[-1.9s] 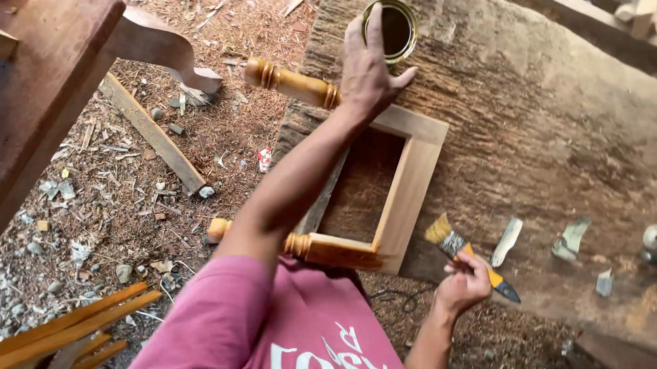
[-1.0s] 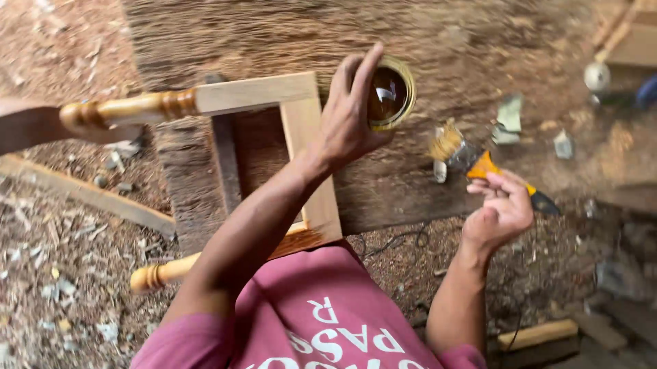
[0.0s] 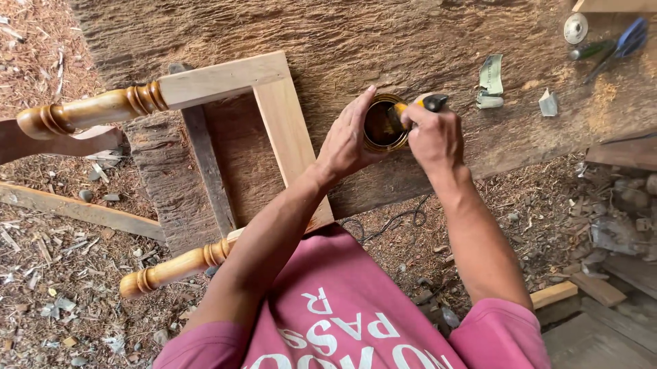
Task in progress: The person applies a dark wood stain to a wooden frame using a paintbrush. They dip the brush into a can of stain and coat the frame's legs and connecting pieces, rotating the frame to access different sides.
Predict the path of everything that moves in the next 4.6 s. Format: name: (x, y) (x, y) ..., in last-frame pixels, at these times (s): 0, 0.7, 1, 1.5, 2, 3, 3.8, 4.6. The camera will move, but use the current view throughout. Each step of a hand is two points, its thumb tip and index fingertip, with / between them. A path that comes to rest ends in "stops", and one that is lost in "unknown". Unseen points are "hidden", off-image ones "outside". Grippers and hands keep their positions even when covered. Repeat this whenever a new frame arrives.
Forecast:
yellow-handled paintbrush: (410, 110) (423, 123) (402, 147) (430, 154) (437, 105) (415, 222) (342, 257) (351, 231)
left hand: (385, 157)/(373, 89) (385, 158)/(370, 87) (389, 158)/(369, 86) (388, 158)/(368, 84) (386, 157)/(368, 85) (308, 175)/(291, 142) (247, 308)/(226, 304) (125, 320)/(119, 345)
right hand: (423, 120)/(400, 123) (437, 127)/(424, 139) (406, 154)/(402, 169) (438, 165)/(432, 176) (441, 101)/(430, 114) (430, 229)/(432, 228) (340, 255)/(332, 254) (345, 237)/(338, 230)

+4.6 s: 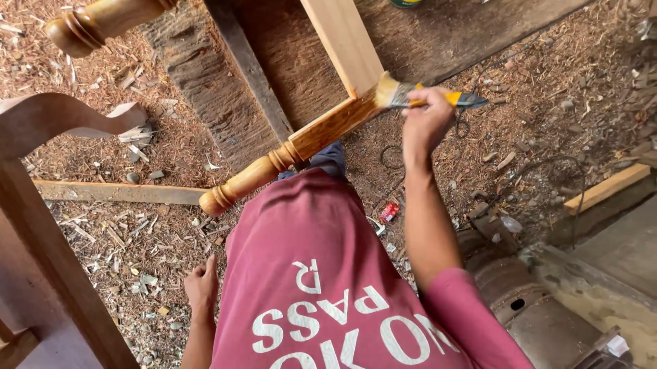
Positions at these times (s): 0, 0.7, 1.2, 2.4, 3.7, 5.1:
yellow-handled paintbrush: (423, 97) (444, 93) (442, 102) (447, 109) outside outside
left hand: (213, 256)/(215, 278) (212, 244)/(217, 258) (216, 239)/(219, 252) (220, 244)/(224, 254) (345, 124)/(336, 129) (468, 11)/(439, 10)
right hand: (417, 108)/(409, 98) (434, 91)/(434, 94) (429, 102)/(433, 102) (430, 112)/(428, 107) outside outside

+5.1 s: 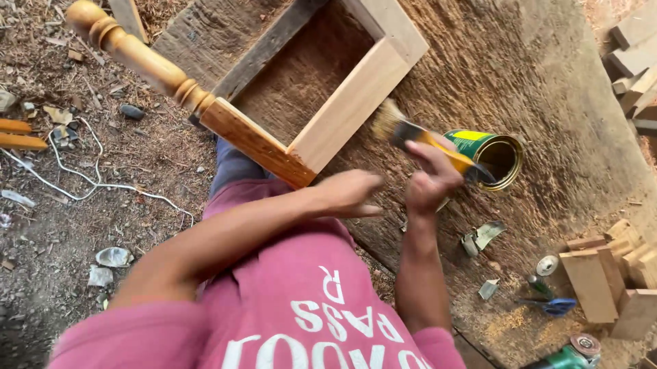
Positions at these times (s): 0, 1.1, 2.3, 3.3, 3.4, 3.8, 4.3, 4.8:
yellow-handled paintbrush: (431, 142) (324, 157) (381, 45) (309, 125) (312, 135) (338, 145) (327, 153) (336, 180)
left hand: (383, 215)/(379, 193) (194, 224)/(192, 228) (178, 223)/(180, 230) (194, 220)/(192, 227) (194, 220)/(192, 226) (193, 221)/(190, 227) (195, 215)/(191, 221) (194, 210)/(189, 217)
right hand: (414, 140)/(409, 139) (310, 163)/(313, 169) (378, 43)/(386, 62) (310, 132)/(307, 153) (315, 142)/(312, 155) (339, 143)/(331, 153) (324, 154)/(318, 159) (331, 181)/(330, 196)

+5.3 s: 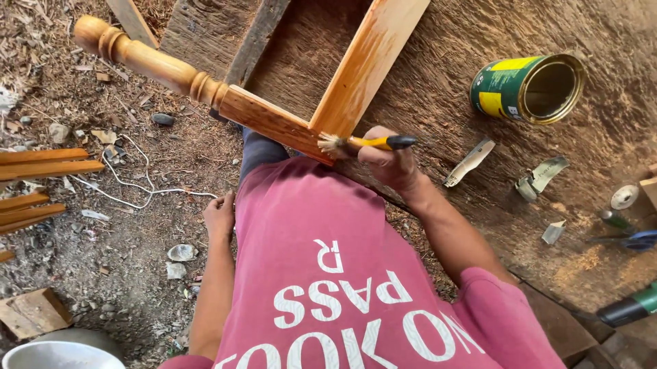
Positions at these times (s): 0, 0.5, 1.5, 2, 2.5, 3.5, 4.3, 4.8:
yellow-handled paintbrush: (364, 144) (382, 111) (469, 11) outside outside outside (438, 1) (443, 58)
left hand: (231, 192)/(229, 198) (230, 194)/(232, 202) (236, 193)/(239, 203) (231, 186)/(233, 196) (228, 191)/(231, 198) (237, 195)/(243, 205) (235, 191)/(230, 199) (230, 188)/(233, 196)
right hand: (363, 143)/(362, 161) (374, 105)/(382, 129) (461, 14)/(446, 33) outside/(436, 12) outside outside (430, 10)/(428, 25) (431, 54)/(422, 69)

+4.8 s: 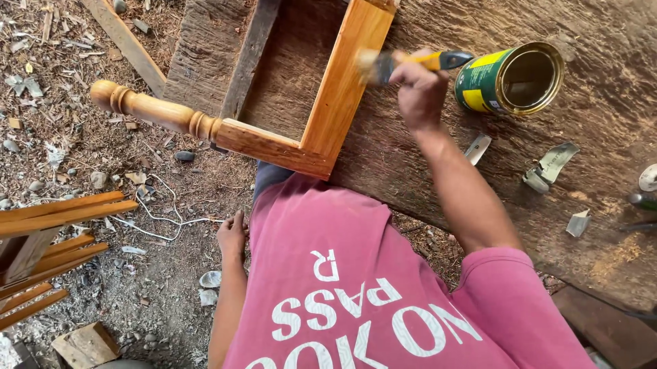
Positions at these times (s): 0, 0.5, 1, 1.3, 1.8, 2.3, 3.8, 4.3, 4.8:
green and yellow stain can: (510, 80) (510, 80) (510, 80) (510, 80) (526, 81) (526, 79) (524, 81) (520, 84) (509, 85)
yellow-handled paintbrush: (413, 64) (339, 163) (555, 101) (599, 85) (557, 67) (626, 80) (638, 80) (640, 126) (456, 82)
left hand: (240, 211)/(244, 218) (244, 209)/(243, 215) (323, 134)/(308, 120) (471, 128)/(498, 59) (517, 118)/(553, 32) (519, 114)/(553, 25) (524, 114)/(540, 19) (498, 120)/(521, 25) (318, 84)/(300, 88)
right hand: (400, 62)/(395, 77) (347, 166)/(343, 179) (538, 122)/(527, 101) (592, 101)/(587, 84) (556, 102)/(529, 74) (626, 80)/(609, 92) (641, 72)/(623, 77) (630, 157)/(655, 125) (488, 104)/(476, 85)

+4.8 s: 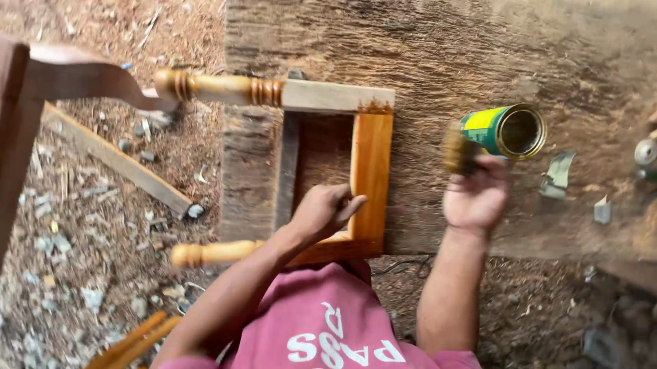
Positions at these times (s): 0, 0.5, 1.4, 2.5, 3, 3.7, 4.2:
yellow-handled paintbrush: (467, 159) (344, 107) (370, 80) (366, 121) (381, 137) (392, 114) (425, 104)
left hand: (362, 200)/(347, 206) (154, 110)/(128, 89) (141, 245)/(135, 243) (154, 234)/(148, 233) (143, 231)/(138, 231) (139, 237)/(136, 238) (156, 239)/(152, 240)
right hand: (501, 171)/(484, 158) (338, 105)/(332, 104) (365, 89)/(354, 96) (364, 121)/(346, 119) (367, 148)/(362, 134) (383, 131)/(372, 116) (420, 113)/(405, 118)

